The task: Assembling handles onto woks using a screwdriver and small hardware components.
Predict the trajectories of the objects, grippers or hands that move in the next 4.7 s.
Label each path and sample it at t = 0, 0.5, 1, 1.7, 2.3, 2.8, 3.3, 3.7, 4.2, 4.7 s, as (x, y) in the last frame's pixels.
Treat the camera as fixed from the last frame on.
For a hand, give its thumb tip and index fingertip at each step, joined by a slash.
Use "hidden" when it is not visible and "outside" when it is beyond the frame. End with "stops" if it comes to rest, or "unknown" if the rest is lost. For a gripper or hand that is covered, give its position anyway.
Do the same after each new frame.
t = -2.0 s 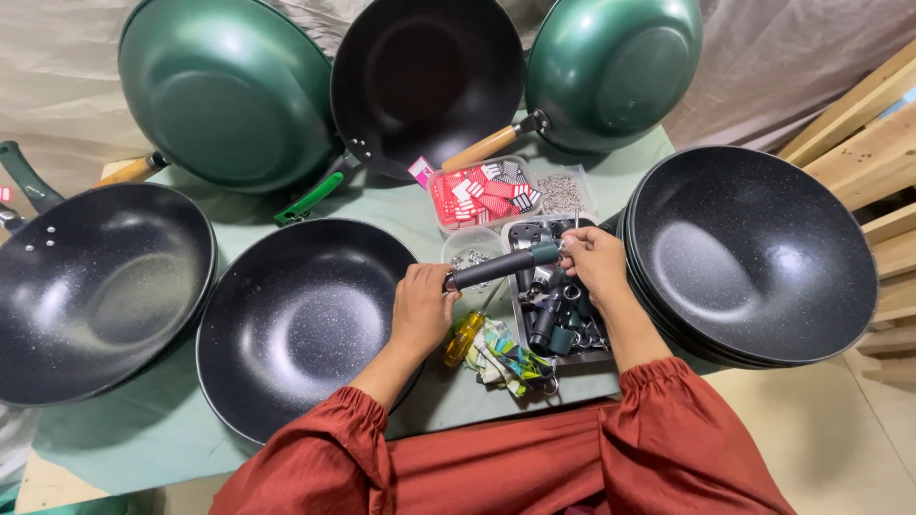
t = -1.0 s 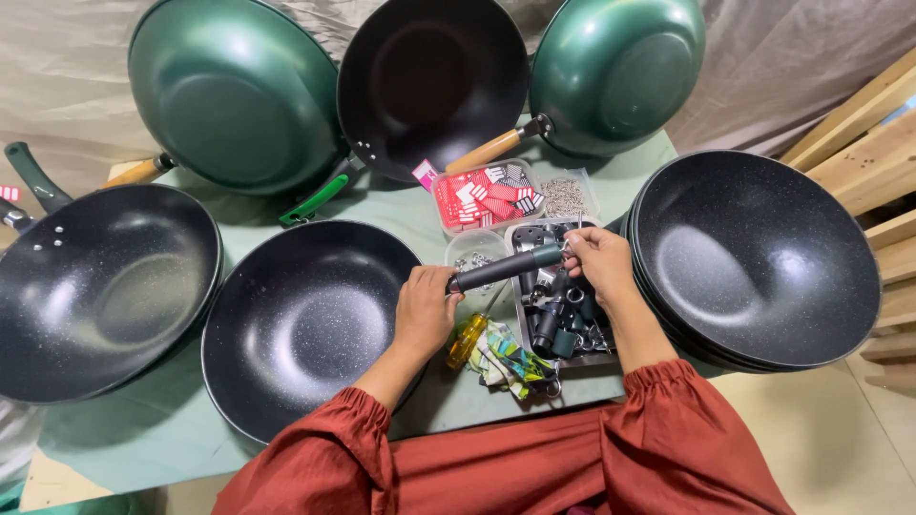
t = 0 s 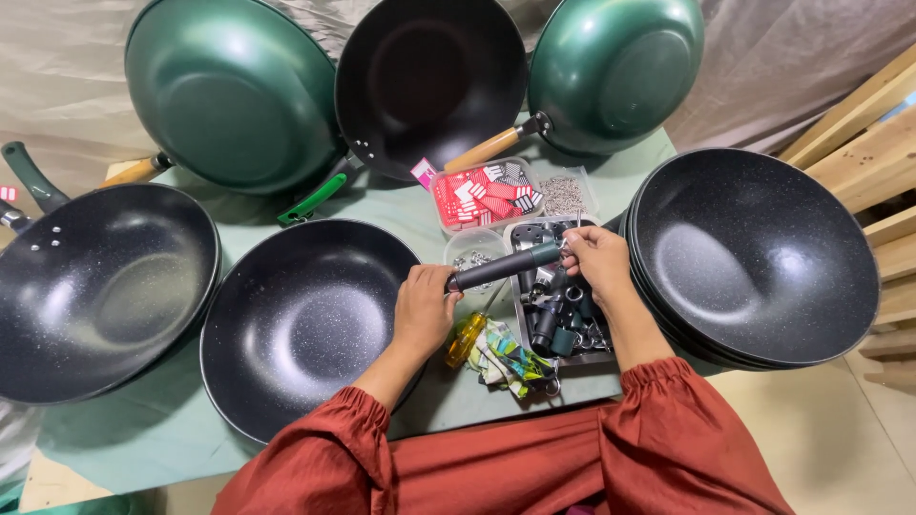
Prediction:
right hand: (572, 235)/(566, 234) (574, 233)/(568, 233) (571, 236)/(566, 235) (566, 235)/(561, 235) (564, 259)/(557, 233) (564, 242)/(553, 230) (563, 236)/(551, 244) (565, 242)/(560, 243) (568, 258)/(559, 240) (560, 242)/(556, 242)

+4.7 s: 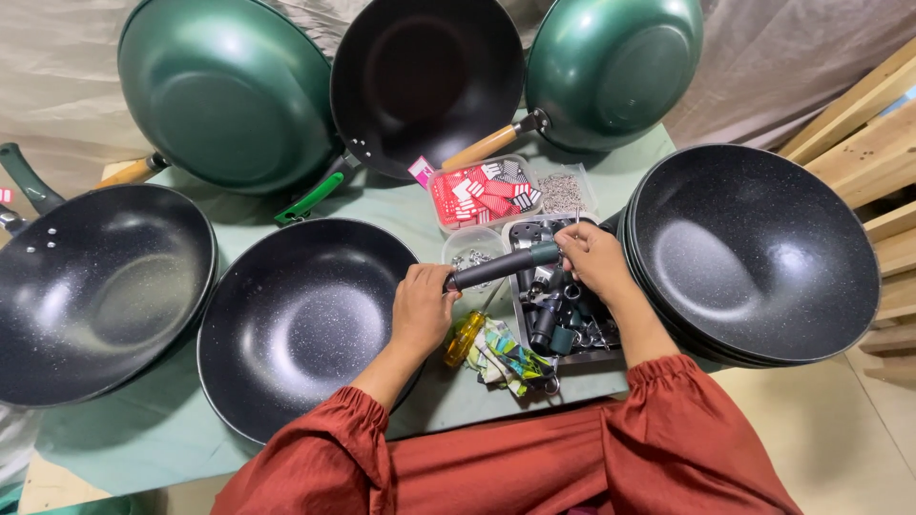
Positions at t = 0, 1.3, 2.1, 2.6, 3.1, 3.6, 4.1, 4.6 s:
right hand: (559, 239)/(555, 239) (561, 240)/(554, 244) (563, 243)/(559, 255) (560, 240)/(556, 240) (544, 241)/(547, 245) (545, 253)/(550, 245) (542, 253)/(548, 236) (539, 260)/(547, 227)

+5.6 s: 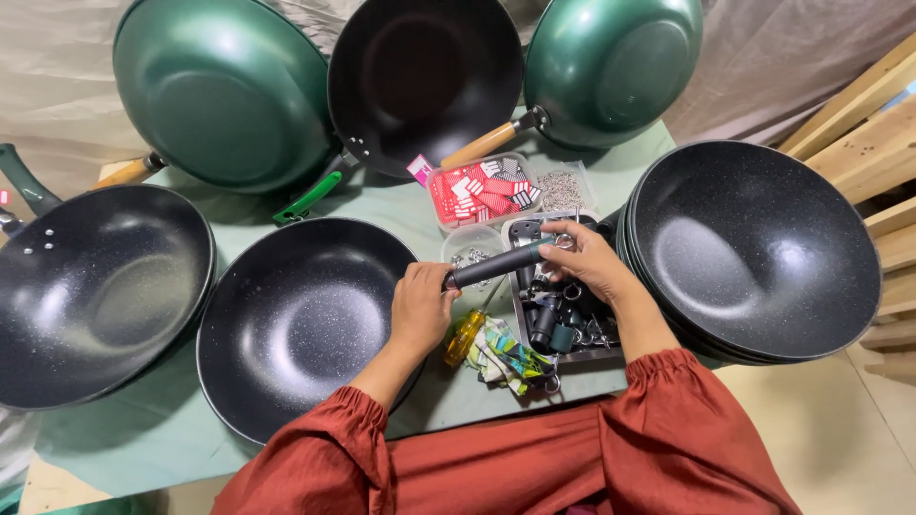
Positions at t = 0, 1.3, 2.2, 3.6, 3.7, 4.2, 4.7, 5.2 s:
right hand: (540, 252)/(541, 226) (546, 266)/(543, 239) (553, 267)/(547, 239) (549, 267)/(545, 238) stops

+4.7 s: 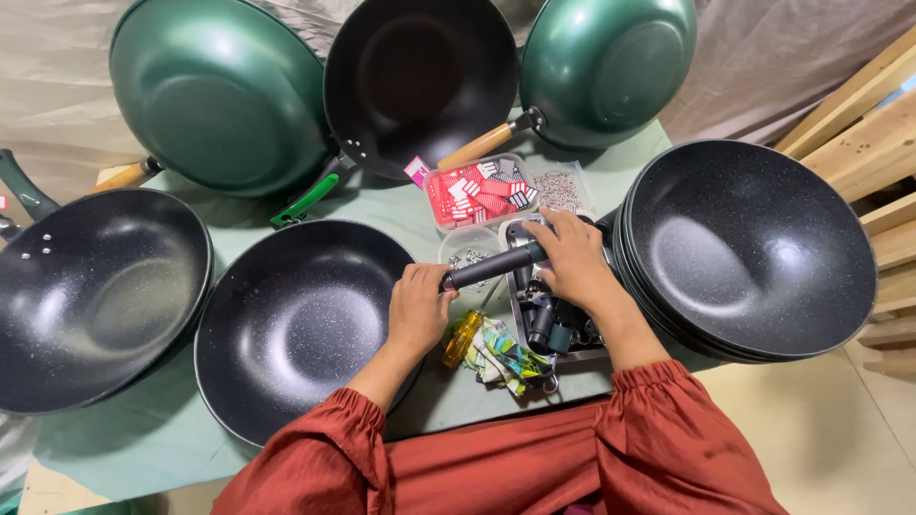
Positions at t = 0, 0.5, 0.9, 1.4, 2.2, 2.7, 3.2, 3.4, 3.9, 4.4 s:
right hand: (541, 274)/(528, 229) (542, 271)/(540, 242) (541, 267)/(537, 242) (531, 280)/(530, 241) (549, 264)/(544, 242) (534, 270)/(535, 241) (547, 273)/(538, 238) (545, 269)/(541, 241) (541, 265)/(538, 243) (545, 273)/(532, 233)

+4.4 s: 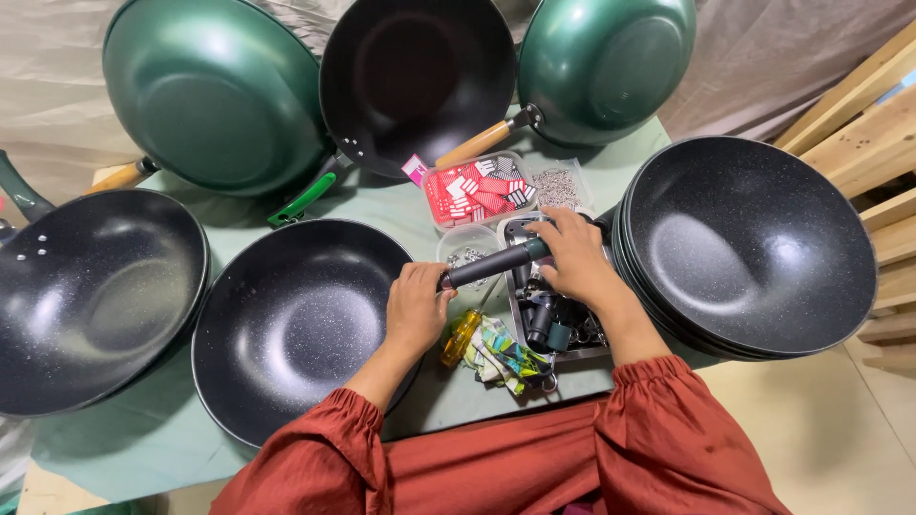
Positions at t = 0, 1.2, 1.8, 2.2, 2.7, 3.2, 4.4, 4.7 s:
right hand: (544, 271)/(530, 231) (532, 276)/(534, 239) (539, 267)/(534, 239) (539, 265)/(533, 241) (549, 267)/(527, 229) (548, 263)/(539, 238) (533, 232)/(536, 241) (528, 262)/(538, 217)

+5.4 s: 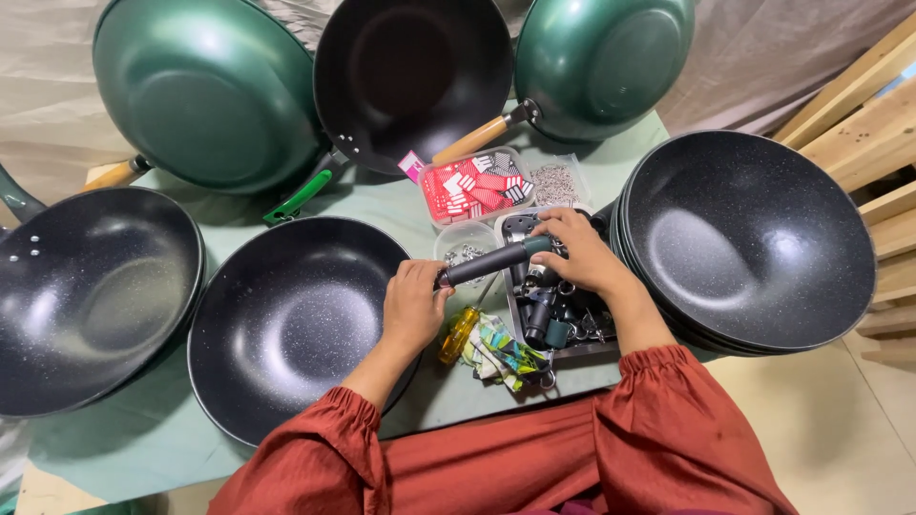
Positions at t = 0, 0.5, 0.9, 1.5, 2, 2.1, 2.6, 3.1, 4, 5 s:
right hand: (532, 259)/(536, 238) (531, 231)/(536, 244) (532, 235)/(533, 222) (533, 264)/(534, 238) (531, 243)/(536, 244) (531, 238)/(537, 245) (522, 250)/(528, 211) (534, 266)/(533, 236) (544, 264)/(545, 224) (552, 237)/(545, 235)

